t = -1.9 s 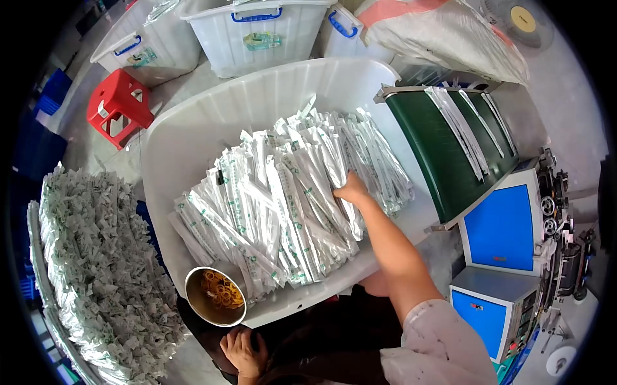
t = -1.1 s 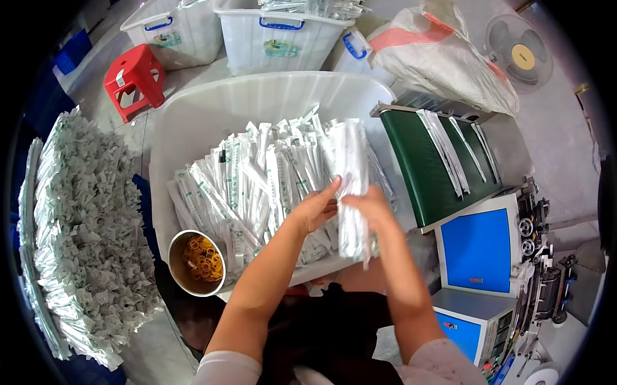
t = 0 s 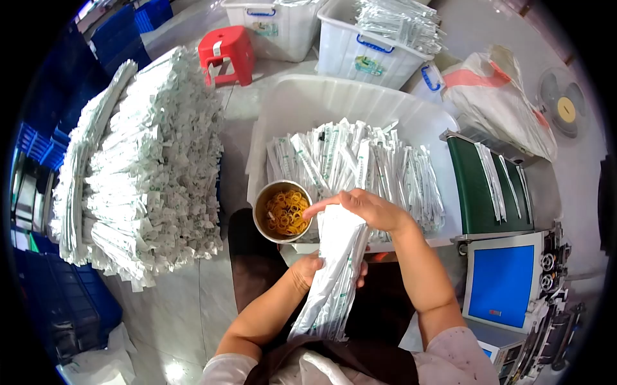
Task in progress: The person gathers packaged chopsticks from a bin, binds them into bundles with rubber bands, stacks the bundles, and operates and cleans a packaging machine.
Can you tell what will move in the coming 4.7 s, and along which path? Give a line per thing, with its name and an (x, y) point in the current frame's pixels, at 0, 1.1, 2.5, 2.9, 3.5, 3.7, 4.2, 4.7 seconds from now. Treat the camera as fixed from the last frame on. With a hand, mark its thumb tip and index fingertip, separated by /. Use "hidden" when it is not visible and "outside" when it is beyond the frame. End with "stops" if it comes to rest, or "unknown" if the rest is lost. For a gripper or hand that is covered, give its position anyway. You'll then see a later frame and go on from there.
bundle of white wrapped chopsticks: (335, 269) (273, 251) (324, 315) (284, 271) (111, 91) (119, 94) hidden hidden
left hand: (319, 263)/(365, 254) (260, 272)/(253, 234) (345, 306)/(365, 271) (306, 322)/(298, 282) (113, 98)/(101, 90) (117, 115)/(108, 102) (188, 190)/(176, 159) (298, 267)/(298, 253)
right hand: (330, 198)/(312, 213) (282, 211)/(280, 201) (331, 300)/(303, 261) (283, 296)/(266, 257) (323, 242)/(321, 226) (344, 226)/(349, 215) (373, 177)/(392, 181) (359, 196)/(375, 179)

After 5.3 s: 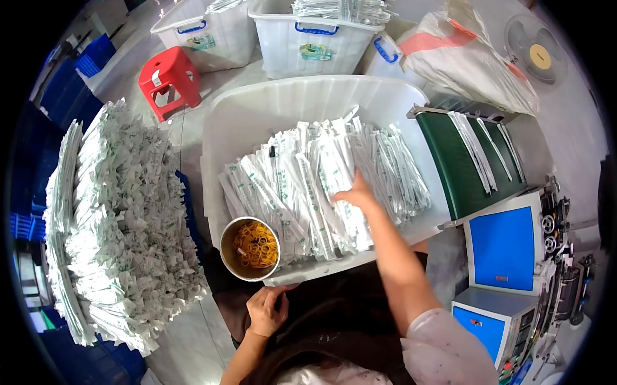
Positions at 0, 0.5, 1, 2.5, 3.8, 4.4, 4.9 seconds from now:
bundle of white wrapped chopsticks: (343, 191) (366, 177) (314, 210) (278, 298) (224, 336) (243, 326) (274, 332)
left hand: (282, 293)/(284, 290) (370, 187)/(346, 184) (312, 193)/(317, 190) (277, 295)/(292, 271) (225, 343)/(222, 301) (245, 323)/(240, 287) (273, 346)/(298, 305)
right hand: (337, 197)/(355, 167) (367, 202)/(377, 175) (330, 216)/(334, 202) (295, 309)/(307, 300) (255, 250)/(256, 250) (243, 296)/(246, 291) (326, 253)/(330, 256)

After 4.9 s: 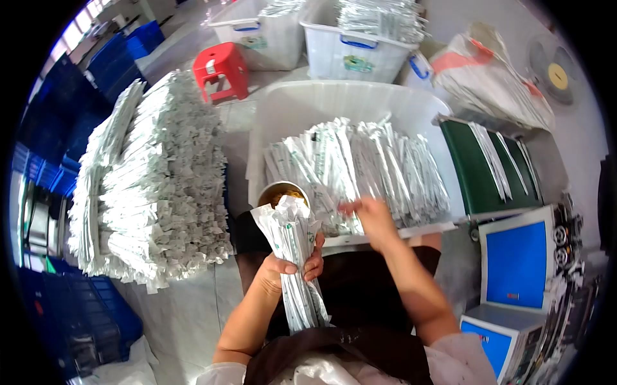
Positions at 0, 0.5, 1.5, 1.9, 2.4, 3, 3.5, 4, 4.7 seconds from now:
bundle of white wrapped chopsticks: (295, 262) (322, 276) (65, 113) (109, 133) hidden hidden hidden hidden hidden
bundle of white wrapped chopsticks: hidden hidden hidden hidden hidden (420, 178) (414, 171) (415, 175) (411, 164)
left hand: (291, 273)/(321, 242) (345, 275)/(353, 259) (79, 138)/(67, 142) (105, 135)/(100, 145) unknown
right hand: (351, 209)/(355, 212) (331, 246)/(317, 210) (253, 184)/(251, 172) (299, 161)/(300, 161) unknown

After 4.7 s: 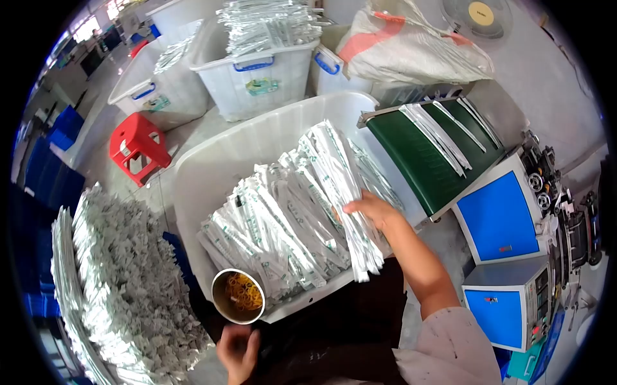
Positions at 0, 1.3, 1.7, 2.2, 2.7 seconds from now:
bundle of white wrapped chopsticks: (344, 197) (265, 319) (246, 313) (243, 348) (226, 370)
left hand: (250, 346)/(239, 337) (255, 314)/(270, 283) (240, 299)/(249, 281) (248, 346)/(258, 320) (229, 373)/(236, 345)
right hand: (341, 204)/(339, 193) (297, 331)/(300, 324) (229, 303)/(225, 268) (199, 300)/(196, 293) (179, 346)/(168, 327)

